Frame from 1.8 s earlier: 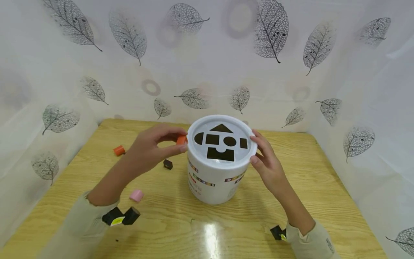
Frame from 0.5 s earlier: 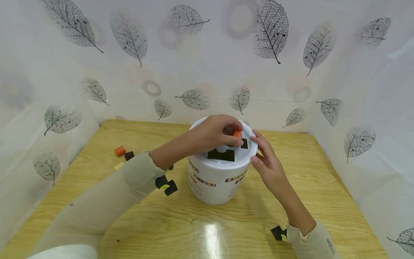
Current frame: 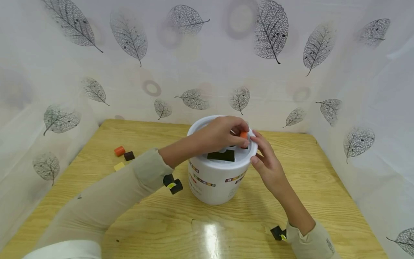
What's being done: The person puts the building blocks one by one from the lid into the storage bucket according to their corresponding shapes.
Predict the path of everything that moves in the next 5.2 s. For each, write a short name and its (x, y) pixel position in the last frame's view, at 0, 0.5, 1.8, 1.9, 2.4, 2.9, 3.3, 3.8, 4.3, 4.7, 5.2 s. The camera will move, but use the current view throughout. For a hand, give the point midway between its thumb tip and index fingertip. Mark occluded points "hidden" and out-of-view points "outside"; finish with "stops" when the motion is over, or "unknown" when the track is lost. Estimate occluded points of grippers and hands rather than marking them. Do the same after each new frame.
left hand: (249, 139) (250, 140) (248, 138) (248, 138) (247, 137) (228, 128) (192, 128) (172, 143) (169, 155) (169, 160) (171, 163)

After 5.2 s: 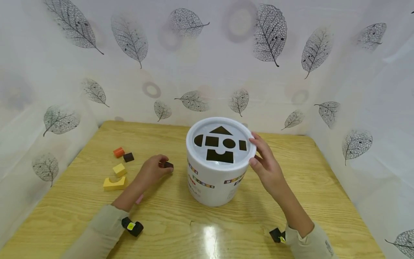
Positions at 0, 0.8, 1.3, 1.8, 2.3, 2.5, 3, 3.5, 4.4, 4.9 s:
dark brown cube block: (169, 166) (169, 166) (166, 158) (168, 150) (177, 139) (185, 136) (218, 132) (238, 135) hidden hidden
left hand: (170, 164) (169, 164) (166, 156) (168, 147) (176, 137) (185, 134) (219, 131) (240, 134) (244, 139) (224, 129)

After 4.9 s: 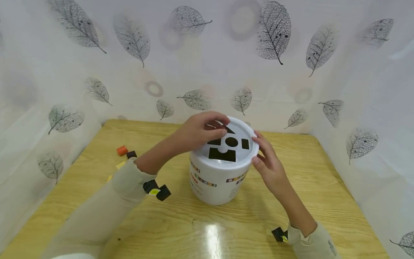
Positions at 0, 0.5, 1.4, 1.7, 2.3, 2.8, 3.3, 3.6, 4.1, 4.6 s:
dark brown cube block: (132, 155) (132, 155) (132, 155) (132, 155) (132, 155) (133, 155) (135, 155) (136, 153) (145, 148) (152, 144)
left hand: (227, 128) (184, 129) (132, 146) (130, 149) (131, 151) (133, 152) (134, 154) (137, 152) (145, 148) (154, 144)

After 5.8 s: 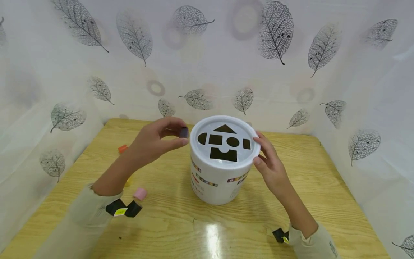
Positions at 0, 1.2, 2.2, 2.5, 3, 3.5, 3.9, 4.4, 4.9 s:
dark brown cube block: (184, 133) (237, 136) (250, 139) hidden hidden hidden hidden hidden hidden
left hand: (186, 135) (241, 138) (253, 140) (253, 139) (239, 135) (184, 127) (151, 133) (130, 141) (127, 144)

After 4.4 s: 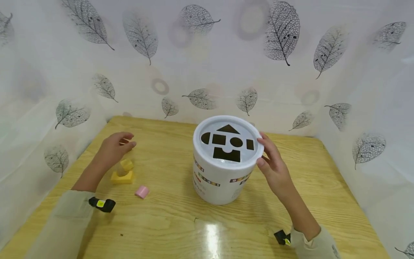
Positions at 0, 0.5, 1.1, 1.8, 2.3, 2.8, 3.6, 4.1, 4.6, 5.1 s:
orange cylinder block: hidden (124, 143) (127, 146) (138, 136) (149, 134) (161, 133) (176, 126) (191, 123) (216, 130) (231, 131)
left hand: (133, 139) (130, 142) (128, 144) (138, 135) (149, 132) (163, 131) (178, 125) (193, 123) (218, 128) (233, 129)

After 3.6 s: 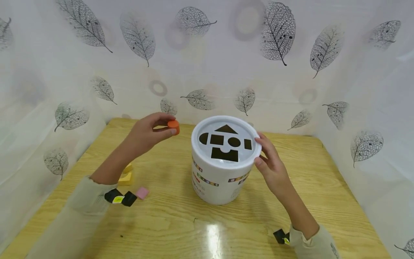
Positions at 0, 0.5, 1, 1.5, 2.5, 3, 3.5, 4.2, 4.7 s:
orange cylinder block: (173, 127) (188, 124) (213, 129) (228, 131) (237, 138) hidden hidden hidden hidden
left hand: (175, 126) (191, 124) (215, 128) (230, 129) (239, 139) (236, 134) (198, 131) (162, 166) (150, 180)

